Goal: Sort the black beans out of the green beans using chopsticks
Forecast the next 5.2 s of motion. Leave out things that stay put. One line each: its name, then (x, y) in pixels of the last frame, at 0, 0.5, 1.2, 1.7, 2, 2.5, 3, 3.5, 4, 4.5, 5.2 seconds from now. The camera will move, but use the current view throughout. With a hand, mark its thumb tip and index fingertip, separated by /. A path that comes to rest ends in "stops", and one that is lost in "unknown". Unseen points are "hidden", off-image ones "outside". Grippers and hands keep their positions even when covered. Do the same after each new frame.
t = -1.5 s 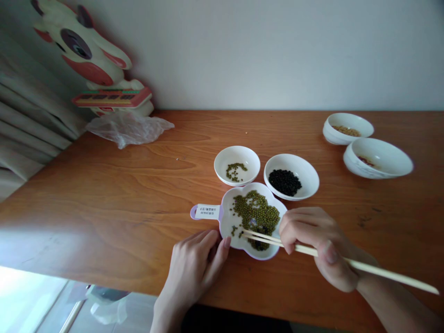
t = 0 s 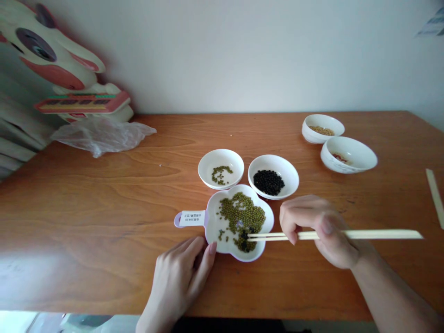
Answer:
pair of wooden chopsticks: (333, 235) (328, 235) (327, 242) (330, 239) (329, 239) (328, 243) (329, 244) (341, 235) (343, 229) (324, 240) (345, 235)
right hand: (324, 224)/(299, 248) (313, 223)/(295, 253) (313, 231)/(294, 256) (316, 228)/(297, 252) (325, 232)/(297, 253) (321, 240)/(295, 253) (327, 242)/(295, 254) (424, 248)/(316, 244) (393, 221)/(316, 238) (318, 235)/(292, 253) (398, 267)/(313, 226)

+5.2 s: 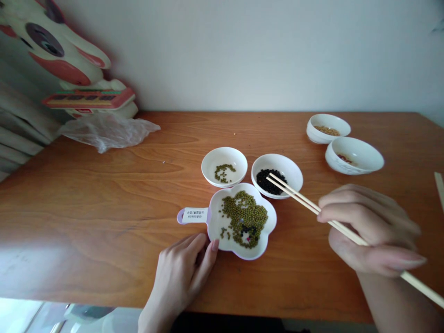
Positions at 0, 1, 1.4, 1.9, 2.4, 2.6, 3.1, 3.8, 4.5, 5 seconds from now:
pair of wooden chopsticks: (351, 236) (329, 245) (339, 241) (325, 245) (331, 245) (327, 245) (322, 245) (359, 245) (351, 240) (320, 242)
right hand: (407, 269)/(317, 225) (324, 239)/(294, 253) (350, 237)/(302, 249) (320, 238)/(292, 251) (333, 240)/(294, 253) (322, 240)/(291, 251) (315, 239)/(289, 250) (385, 256)/(312, 229) (372, 231)/(307, 246) (325, 240)/(284, 249)

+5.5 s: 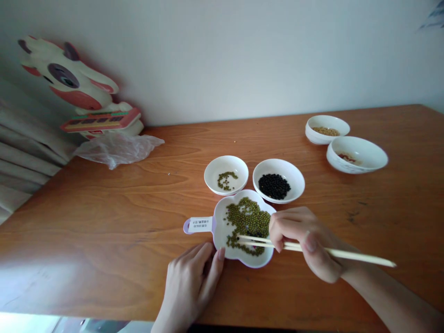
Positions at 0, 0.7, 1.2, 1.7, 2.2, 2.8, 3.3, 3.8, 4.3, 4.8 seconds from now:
pair of wooden chopsticks: (315, 250) (316, 250) (316, 253) (321, 253) (375, 224) (361, 234) (341, 235) (334, 238) (340, 240) (331, 240)
right hand: (312, 247)/(285, 255) (308, 246)/(286, 257) (311, 249)/(286, 257) (315, 245)/(290, 259) (433, 216)/(331, 215) (366, 212)/(327, 246) (329, 217)/(306, 246) (326, 225)/(300, 246) (320, 222)/(303, 248) (316, 229)/(297, 249)

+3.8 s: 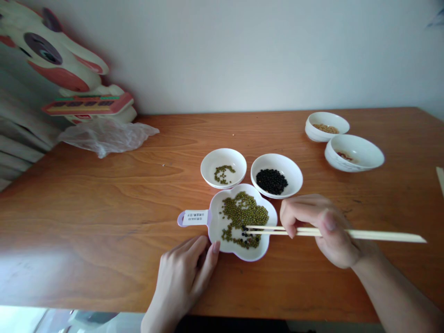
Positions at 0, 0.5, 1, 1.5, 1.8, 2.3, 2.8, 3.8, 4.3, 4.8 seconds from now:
pair of wooden chopsticks: (333, 233) (338, 235) (330, 236) (350, 229) (378, 224) (335, 240) (339, 245) (333, 243) (348, 234) (336, 241)
right hand: (327, 221)/(296, 240) (320, 217)/(299, 242) (316, 224)/(294, 243) (395, 218)/(319, 235) (401, 203)/(323, 211) (337, 229)/(300, 250) (334, 241)/(299, 254) (326, 237)/(297, 251) (357, 227)/(309, 243) (327, 234)/(298, 247)

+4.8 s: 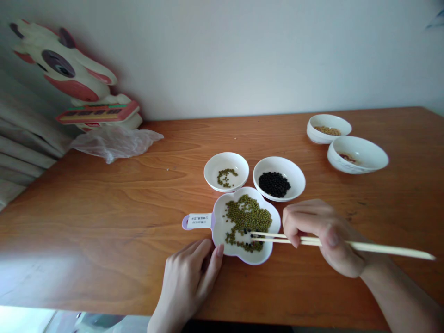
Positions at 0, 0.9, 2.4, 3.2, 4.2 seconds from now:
pair of wooden chopsticks: (339, 243) (357, 227) (354, 242) (331, 251) (356, 225)
right hand: (329, 236)/(302, 250) (422, 238)/(322, 217) (396, 267)/(316, 231) (324, 248)/(296, 254) (422, 233)/(324, 219)

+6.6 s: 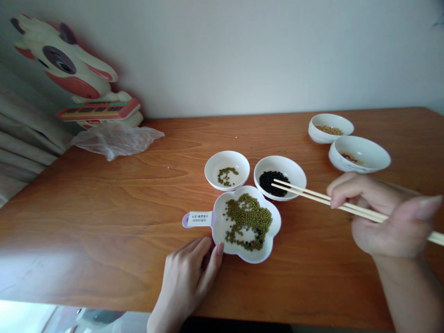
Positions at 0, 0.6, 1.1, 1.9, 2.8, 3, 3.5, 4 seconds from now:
pair of wooden chopsticks: (359, 211) (337, 242) (330, 244) (346, 236) (341, 238) (345, 238) (350, 224) (338, 245)
right hand: (432, 201)/(337, 212) (321, 228)/(304, 255) (316, 233)/(294, 253) (345, 228)/(309, 244) (324, 224)/(305, 246) (370, 230)/(316, 245) (422, 233)/(325, 223) (328, 239)/(299, 249)

